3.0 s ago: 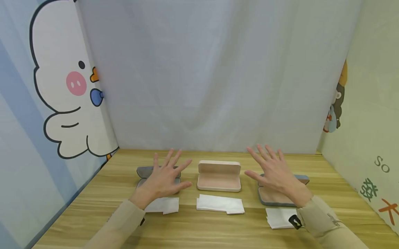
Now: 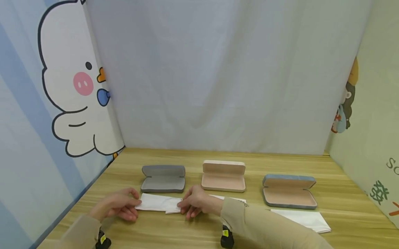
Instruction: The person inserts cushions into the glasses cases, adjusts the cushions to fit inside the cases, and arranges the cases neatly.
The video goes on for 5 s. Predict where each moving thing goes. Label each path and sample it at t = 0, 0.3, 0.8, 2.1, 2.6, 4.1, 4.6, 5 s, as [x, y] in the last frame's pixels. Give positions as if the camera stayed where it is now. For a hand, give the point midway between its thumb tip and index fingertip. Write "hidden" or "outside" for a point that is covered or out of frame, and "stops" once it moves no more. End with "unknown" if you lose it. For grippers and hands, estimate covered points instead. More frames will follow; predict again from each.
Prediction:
folded white cloth: [160, 203] [161, 204] [160, 203] [160, 185] [161, 183] stops
left hand: [142, 196] [143, 198] [143, 200] [143, 182] [145, 179] [144, 183] [146, 181] [147, 176]
right hand: [179, 199] [179, 202] [178, 203] [176, 184] [177, 181] [181, 181] [181, 182] [182, 179]

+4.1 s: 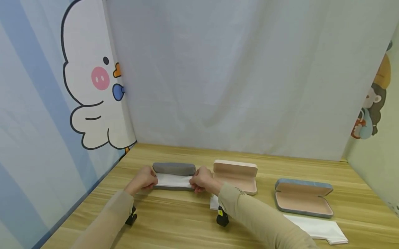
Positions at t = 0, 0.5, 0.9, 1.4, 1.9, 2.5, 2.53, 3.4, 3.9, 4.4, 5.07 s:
left hand: [154, 179] [156, 177] [157, 173] [156, 173] [158, 172] [159, 173] stops

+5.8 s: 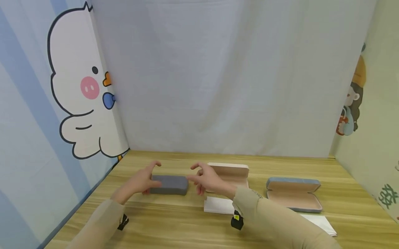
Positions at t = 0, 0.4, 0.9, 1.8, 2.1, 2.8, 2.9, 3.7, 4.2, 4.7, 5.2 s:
folded white cloth: [221, 205] [221, 205] [221, 205] [227, 206] [228, 206] [227, 202] [226, 200] [224, 182] [226, 182] stops
left hand: [163, 171] [186, 179] [202, 192] [206, 196] [207, 200] [206, 197] [206, 195] [206, 179] [208, 180] [207, 183] [205, 185]
right hand: [186, 170] [206, 171] [229, 183] [240, 202] [240, 204] [239, 200] [239, 197] [237, 180] [238, 181] stops

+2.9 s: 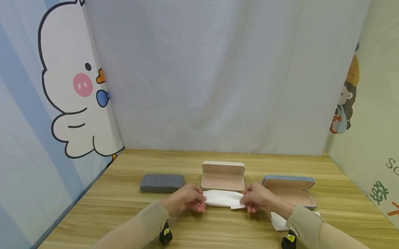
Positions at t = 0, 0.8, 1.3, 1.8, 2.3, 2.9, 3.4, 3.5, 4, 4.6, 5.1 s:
folded white cloth: [223, 199] [221, 180] [222, 181] stops
left hand: [203, 194] [202, 177] [205, 178] [203, 181] [201, 183] [202, 174] [205, 174] [205, 174] [204, 174] stops
right hand: [236, 195] [233, 178] [234, 179] [235, 180] [237, 180] [237, 174] [234, 174] [234, 175] [234, 175] [233, 177] [232, 179]

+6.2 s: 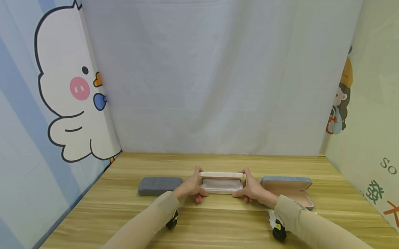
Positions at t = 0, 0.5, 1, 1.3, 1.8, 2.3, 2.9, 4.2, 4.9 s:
folded white cloth: [273, 219] [273, 219] [273, 219] [273, 219] [273, 219] [273, 219] [273, 219] [299, 221] [298, 217]
left hand: [204, 180] [204, 181] [202, 180] [202, 179] [201, 179] [204, 179] [254, 207] [272, 222] [272, 216]
right hand: [231, 180] [231, 180] [231, 180] [232, 179] [233, 180] [234, 180] [272, 183] [308, 217] [309, 212]

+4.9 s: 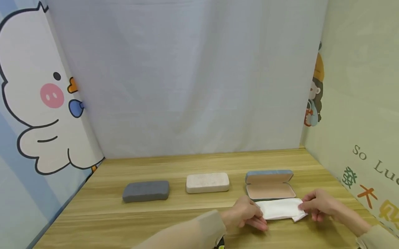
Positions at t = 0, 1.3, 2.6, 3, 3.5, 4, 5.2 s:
folded white cloth: [281, 209] [271, 191] stops
left hand: [257, 210] [246, 191] [246, 185] [247, 185] stops
right hand: [291, 203] [280, 188] [285, 181] [284, 181] [285, 180] [284, 180] [281, 181]

